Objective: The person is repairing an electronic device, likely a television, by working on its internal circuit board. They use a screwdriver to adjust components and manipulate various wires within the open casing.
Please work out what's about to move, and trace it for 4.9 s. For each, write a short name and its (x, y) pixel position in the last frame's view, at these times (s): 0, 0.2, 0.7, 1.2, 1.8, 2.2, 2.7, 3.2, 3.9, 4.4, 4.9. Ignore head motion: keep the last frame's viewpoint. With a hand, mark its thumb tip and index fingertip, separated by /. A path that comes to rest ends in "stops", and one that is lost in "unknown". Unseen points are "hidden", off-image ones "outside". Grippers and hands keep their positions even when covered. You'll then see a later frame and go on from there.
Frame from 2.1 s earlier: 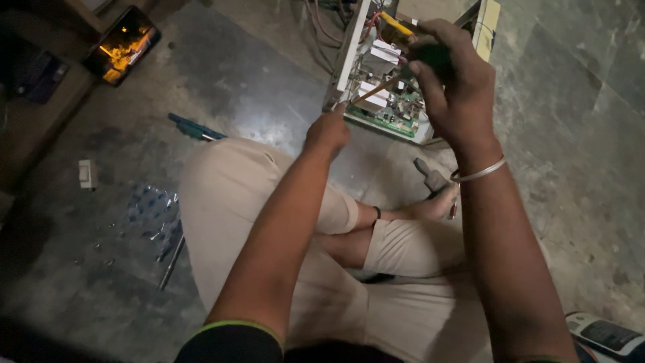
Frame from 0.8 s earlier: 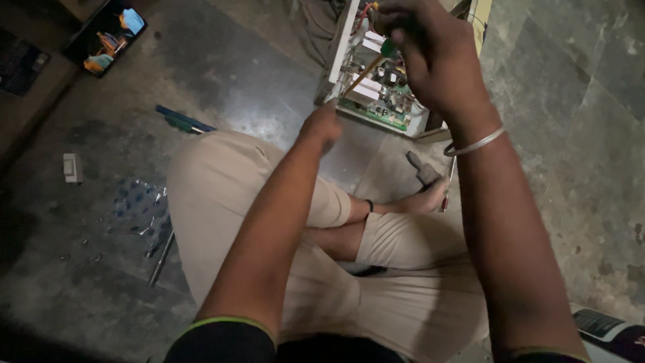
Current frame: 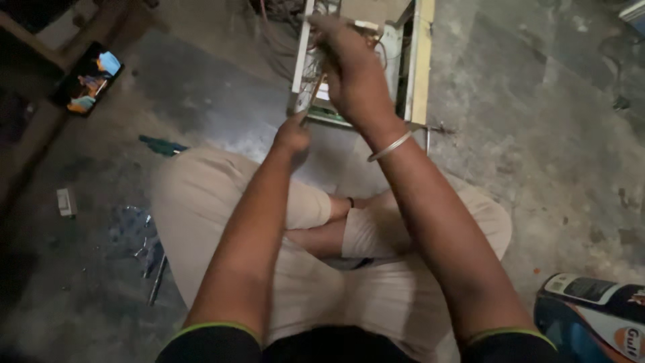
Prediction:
green-handled screwdriver with yellow shaft: (319, 81) (346, 79) outside outside outside outside outside outside outside outside outside
left hand: (308, 126)/(307, 110) (312, 120)/(310, 112) (334, 30)/(334, 21) (344, 10)/(351, 2) (330, 10)/outside (328, 9)/outside (326, 14)/outside (325, 18)/outside (326, 16)/(335, 5) (323, 20)/outside (325, 25)/(338, 6)
right hand: (327, 58)/(314, 19) (347, 61)/(345, 12) outside outside outside outside outside outside outside outside outside

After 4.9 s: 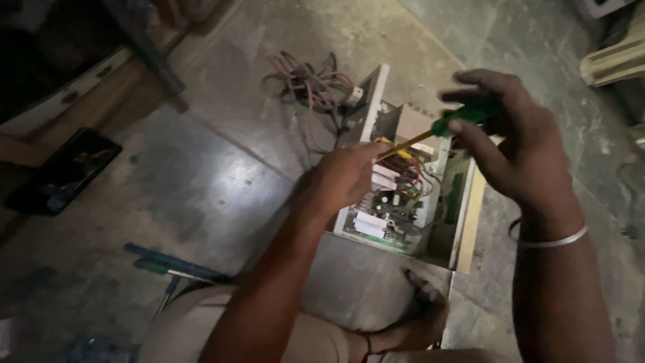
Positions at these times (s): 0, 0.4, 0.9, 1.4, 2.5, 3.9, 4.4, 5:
green-handled screwdriver with yellow shaft: (435, 130) (429, 129) (431, 133) (435, 133) (422, 130) (414, 129) stops
left hand: (368, 164)/(386, 146) (365, 160)/(384, 145) (369, 161)/(383, 144) (369, 166)/(386, 147) (362, 159)/(370, 135) (360, 166)/(365, 141) stops
right hand: (452, 126)/(467, 71) (445, 125)/(458, 78) (453, 115)/(469, 72) (460, 115)/(470, 70) (451, 108)/(461, 61) (434, 104)/(449, 71) (433, 108)/(444, 77) (431, 100)/(446, 78)

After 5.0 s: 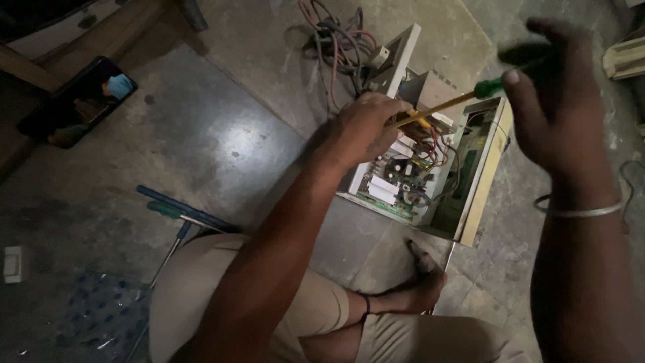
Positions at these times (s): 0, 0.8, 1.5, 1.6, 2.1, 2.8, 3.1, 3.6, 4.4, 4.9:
green-handled screwdriver with yellow shaft: (475, 94) (478, 97) (485, 96) (483, 102) (486, 98) (471, 99) (481, 100) (480, 124) (571, 280) (594, 284)
left hand: (398, 131)/(407, 104) (397, 128)/(405, 100) (385, 129)/(407, 105) (385, 129)/(408, 105) (388, 128)/(409, 103) (395, 128)/(410, 113) (411, 127)/(412, 118) (417, 132)/(417, 124) (457, 244)/(464, 236) (448, 233)/(448, 225)
right hand: (504, 68)/(529, 44) (505, 76)/(531, 39) (518, 76)/(534, 37) (514, 83)/(530, 47) (523, 65)/(544, 37) (509, 79)/(523, 57) (517, 85)/(534, 68) (517, 84)/(528, 79) (566, 274)/(615, 260) (573, 282)/(627, 267)

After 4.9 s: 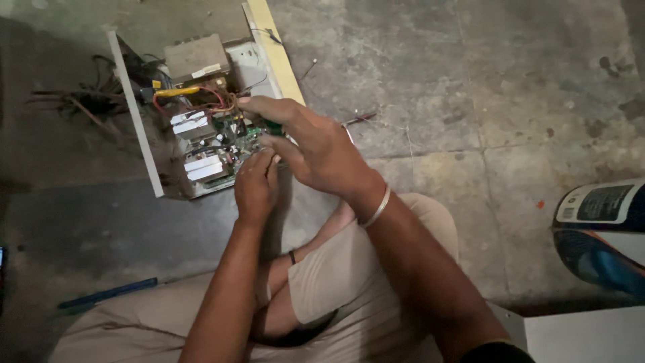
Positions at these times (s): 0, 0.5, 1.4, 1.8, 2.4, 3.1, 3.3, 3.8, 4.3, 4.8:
green-handled screwdriver with yellow shaft: (268, 129) (265, 128) (258, 120) (253, 111) (256, 104) (252, 114) (257, 118) (260, 126) (252, 134) (249, 127)
left hand: (276, 158)/(274, 151) (273, 158)/(273, 152) (272, 149)/(265, 139) (266, 147)/(260, 139) (265, 144)/(265, 143) (262, 145)/(263, 148) (264, 145)/(266, 148) (268, 145)/(269, 146) (270, 149)/(269, 148) (269, 144)/(266, 141)
right hand: (268, 139)/(250, 99) (265, 141)/(248, 98) (255, 141)/(251, 123) (253, 141)/(261, 125) (245, 140)/(258, 130) (244, 144)/(252, 131) (244, 145)/(248, 133) (240, 143)/(245, 131) (239, 149)/(226, 127) (235, 143)/(231, 117)

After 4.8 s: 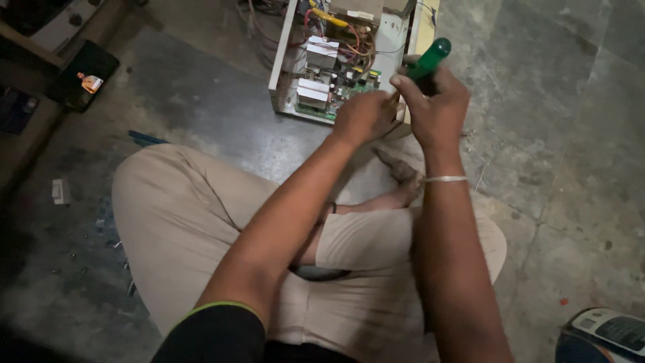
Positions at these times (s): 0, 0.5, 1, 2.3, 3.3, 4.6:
green-handled screwdriver with yellow shaft: (414, 74) (399, 65) (409, 75) hidden (281, 146) (264, 157)
thin wire bundle with connector: hidden hidden hidden hidden (396, 99) (375, 114)
left hand: (391, 108)/(385, 106) (384, 105)/(380, 108) (379, 111)/(379, 109) (466, 33)/(449, 69) (342, 170)/(334, 164) (357, 135)/(360, 114)
right hand: (395, 80)/(404, 58) (392, 82)/(397, 54) (391, 77)/(397, 59) (405, 104)/(416, 93) (410, 92)/(413, 81) (380, 115)/(378, 114)

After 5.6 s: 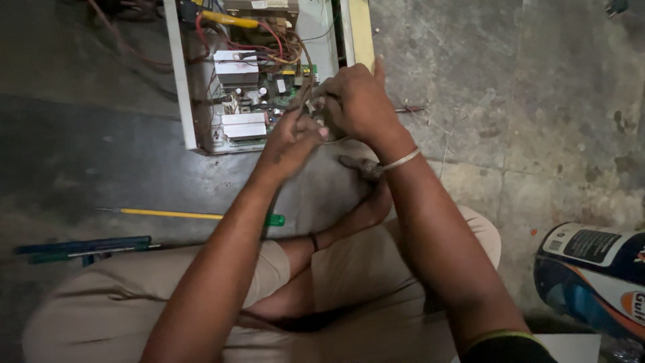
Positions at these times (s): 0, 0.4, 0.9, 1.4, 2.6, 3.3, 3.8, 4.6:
thin wire bundle with connector: (317, 104) (334, 104) (343, 126) (322, 120) (305, 117) stops
left hand: (324, 133)/(320, 97) (341, 117)/(345, 89) (344, 151)/(343, 137) (297, 140)/(298, 133) (310, 157)/(297, 133) (316, 162)/(301, 141) (308, 162)/(308, 161) (307, 163)/(303, 159)
right hand: (329, 103)/(321, 96) (348, 117)/(343, 105) (347, 133)/(336, 121) (339, 127)/(323, 123) (314, 120)/(313, 124) (313, 118)/(317, 122) (309, 123)/(315, 126) (306, 127)/(309, 128)

